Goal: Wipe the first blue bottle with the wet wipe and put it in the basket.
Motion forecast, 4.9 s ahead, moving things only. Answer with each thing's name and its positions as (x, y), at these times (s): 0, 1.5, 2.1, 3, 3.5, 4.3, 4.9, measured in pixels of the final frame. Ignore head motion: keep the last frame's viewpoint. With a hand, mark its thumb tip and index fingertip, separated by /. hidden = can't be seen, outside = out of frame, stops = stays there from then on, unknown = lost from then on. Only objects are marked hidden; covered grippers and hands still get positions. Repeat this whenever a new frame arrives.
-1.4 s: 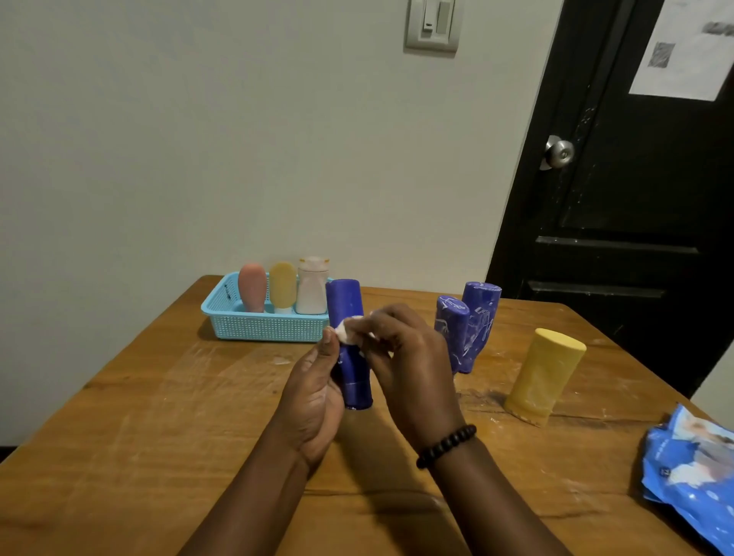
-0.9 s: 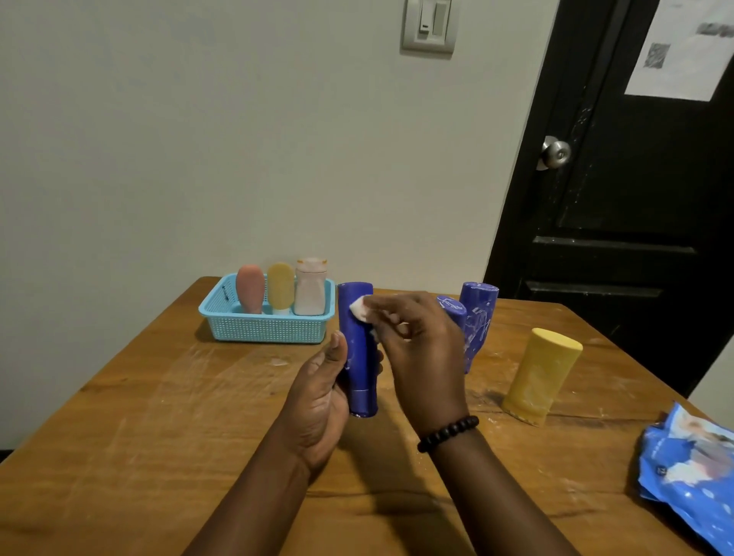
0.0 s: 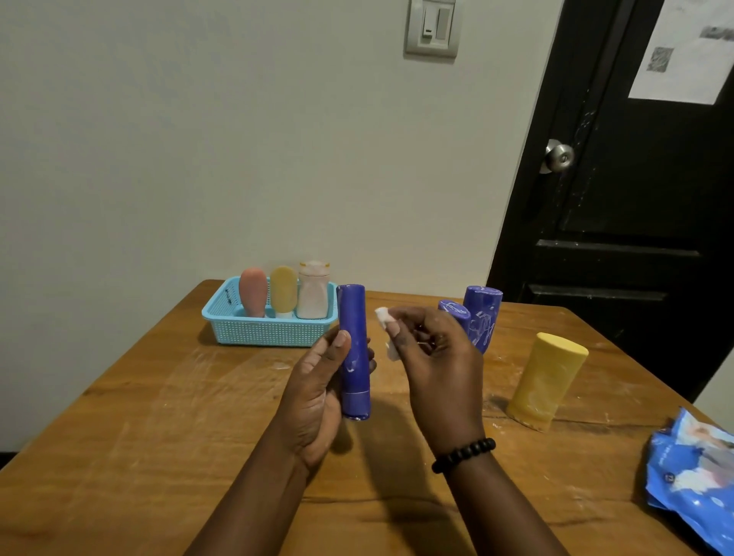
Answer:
blue plastic bottle: (354, 350) (337, 359) (358, 360) (359, 363) (339, 355) (360, 353) (343, 346)
white wet wipe: (387, 322) (350, 387) (355, 313) (364, 307) (374, 395) (352, 292) (364, 384)
left hand: (350, 338)/(356, 323) (324, 335)/(338, 324) (345, 338)/(345, 323) (346, 339)/(353, 322) (323, 337)/(329, 328) (343, 338)/(362, 325) (319, 334)/(345, 326)
right hand: (390, 321)/(393, 309) (360, 397)/(351, 382) (369, 314)/(362, 308) (372, 309)/(371, 305) (379, 403)/(377, 391) (366, 290)/(362, 282) (368, 393)/(363, 386)

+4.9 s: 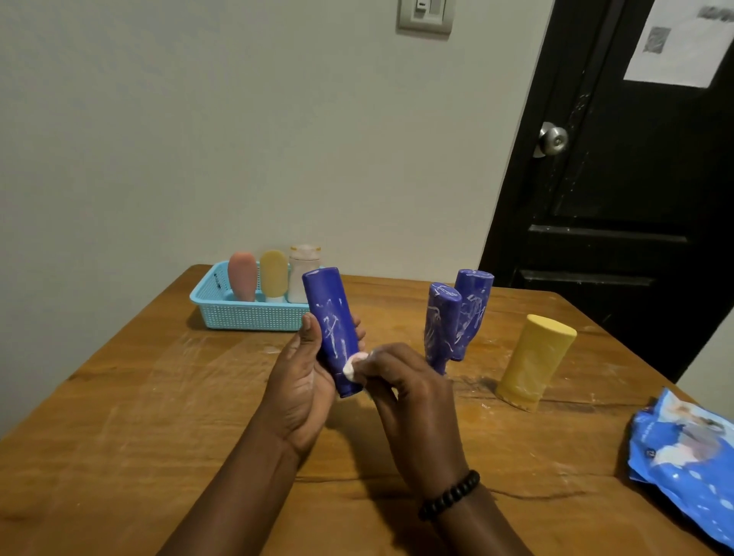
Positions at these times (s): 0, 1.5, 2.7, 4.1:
blue plastic bottle: (334, 329) (365, 348) (344, 342) (342, 354)
white wet wipe: (354, 366) (372, 333) (363, 309) (342, 349)
left hand: (309, 316)/(335, 309) (342, 328)/(378, 325) (335, 324)/(344, 307) (317, 319)/(354, 321)
right hand: (358, 375)/(353, 367) (370, 339)/(374, 334) (380, 318)/(373, 302) (349, 351)/(344, 340)

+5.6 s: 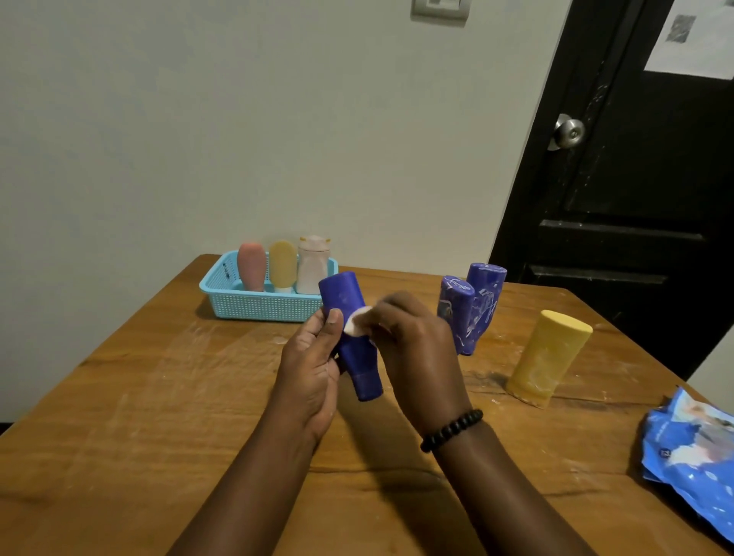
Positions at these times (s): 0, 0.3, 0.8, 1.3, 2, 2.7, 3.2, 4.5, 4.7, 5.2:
blue plastic bottle: (353, 335) (358, 335) (378, 342) (378, 348) (385, 324) (396, 339) (384, 317) (355, 321) (357, 321) (364, 319)
white wet wipe: (357, 322) (371, 361) (374, 302) (387, 359) (454, 329) (456, 320) (447, 332) (395, 332) (383, 330) (372, 351)
left hand: (340, 313)/(346, 300) (349, 315)/(348, 299) (358, 316)/(366, 292) (364, 323)/(375, 309) (371, 327)/(353, 308) (403, 373)/(399, 317) (402, 352)/(389, 312) (365, 323)/(376, 316) (361, 323)/(383, 317) (361, 316)/(390, 326)
right hand: (365, 326)/(358, 325) (378, 368)/(373, 359) (383, 307)/(378, 301) (394, 367)/(388, 358) (453, 329)/(454, 311) (435, 334)/(444, 300) (442, 338)/(446, 322) (398, 337)/(400, 326) (389, 339)/(389, 325) (384, 360)/(384, 349)

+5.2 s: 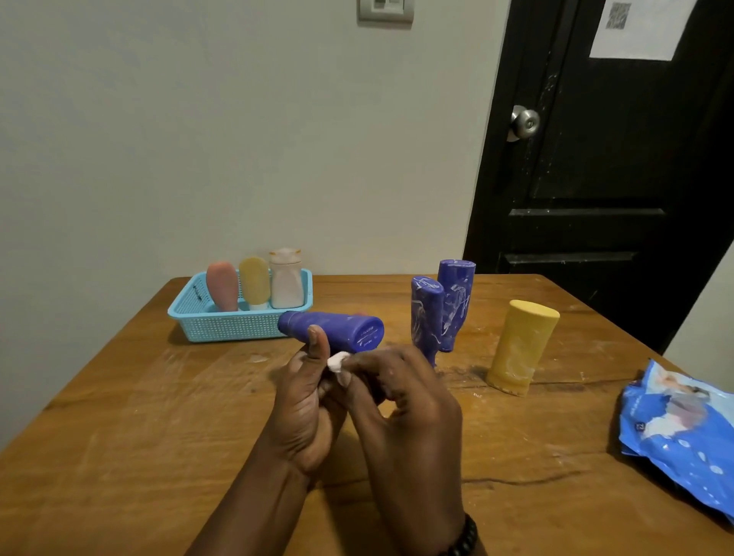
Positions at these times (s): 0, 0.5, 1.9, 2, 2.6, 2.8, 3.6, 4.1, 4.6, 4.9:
blue plastic bottle: (331, 330) (312, 319) (366, 341) (363, 345) (361, 340) (366, 343) (341, 327) (277, 311) (236, 254) (235, 253)
white wet wipe: (338, 362) (355, 357) (390, 301) (385, 313) (385, 307) (391, 331) (410, 350) (365, 390) stops
left hand: (326, 328)/(360, 333) (329, 324)/(330, 308) (377, 374)/(363, 313) (372, 374)/(360, 316) (364, 372)/(356, 313) (363, 375)/(360, 317) (368, 354)/(331, 305) (288, 317)/(268, 299) (246, 280)/(211, 251) (239, 260)/(218, 234)
right hand: (352, 370)/(350, 359) (356, 352)/(360, 345) (391, 322)/(394, 299) (385, 329)/(390, 307) (384, 330)/(391, 298) (386, 348)/(392, 323) (397, 354)/(404, 348) (354, 374)/(356, 386) stops

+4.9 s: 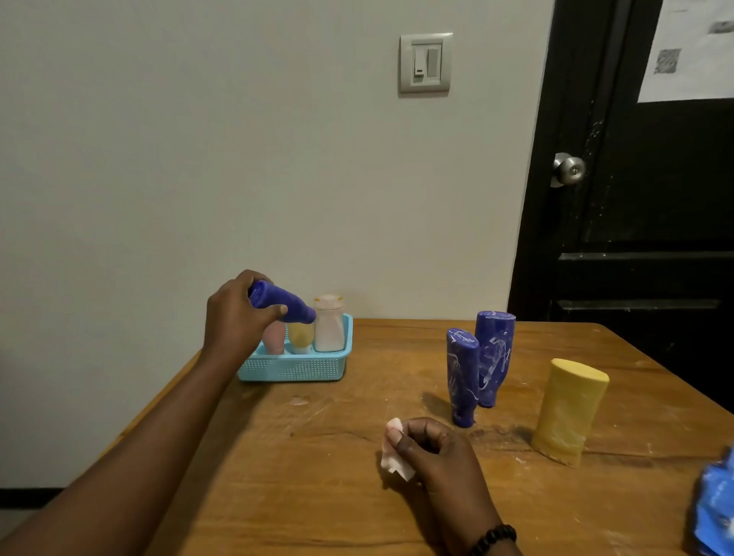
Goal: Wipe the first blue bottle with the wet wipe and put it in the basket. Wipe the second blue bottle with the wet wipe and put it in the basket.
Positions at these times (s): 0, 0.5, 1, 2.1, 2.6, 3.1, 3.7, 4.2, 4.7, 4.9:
blue plastic bottle: (282, 304) (304, 316) (295, 281) (329, 308) (323, 322) (330, 323) stops
blue plastic bottle: (462, 376) (462, 376) (462, 376) (462, 376) (462, 376) (462, 376) (462, 376) (476, 370) (376, 403) (374, 405)
white wet wipe: (395, 451) (396, 443) (397, 441) (401, 437) (399, 437) (398, 438) (413, 425) (479, 405) (449, 388) (421, 396)
left hand: (285, 310)/(270, 287) (311, 317)/(295, 289) (289, 294)/(292, 292) (339, 326)/(322, 308) (335, 346)/(315, 319) (339, 349)/(322, 328) (380, 334)/(372, 320) (477, 383)/(472, 358) (371, 385)/(386, 381) (356, 379)/(381, 380)
right hand: (387, 426)/(384, 440) (391, 421)/(386, 430) (391, 418)/(387, 428) (398, 414)/(392, 421) (397, 415)/(391, 420) (395, 417)/(391, 419) (407, 403)/(404, 408) (494, 393)/(484, 375) (467, 392)/(462, 379) (429, 399)/(433, 372)

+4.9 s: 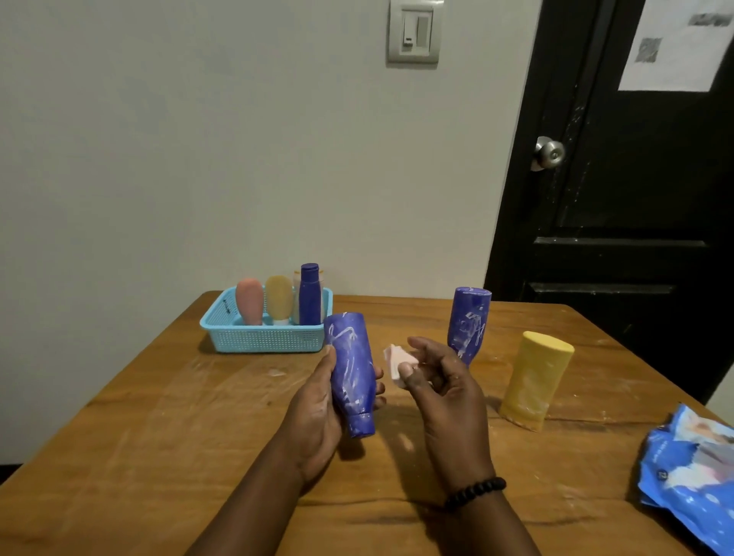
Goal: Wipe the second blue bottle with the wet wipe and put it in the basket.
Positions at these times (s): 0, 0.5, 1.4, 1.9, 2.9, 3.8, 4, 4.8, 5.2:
blue plastic bottle: (352, 373) (353, 367) (357, 372) (330, 355) (349, 372) (336, 370) (343, 373) (348, 378) (342, 377)
white wet wipe: (399, 363) (363, 335) (366, 323) (355, 402) (370, 318) (348, 418) (347, 402) (344, 308) (340, 354)
left hand: (335, 348)/(359, 350) (343, 343)/(360, 338) (347, 347)/(366, 342) (308, 339)/(342, 337) (326, 347)/(356, 338) (310, 344)/(346, 343) (319, 345)/(360, 350) (333, 352)/(362, 343) (330, 348)/(360, 337)
right hand: (406, 367)/(411, 341) (364, 340)/(360, 328) (372, 323)/(368, 313) (358, 410)/(350, 396) (376, 315)/(376, 297) (348, 429)/(340, 416) (343, 418)/(342, 403) (353, 302)/(348, 288) (349, 364)/(339, 349)

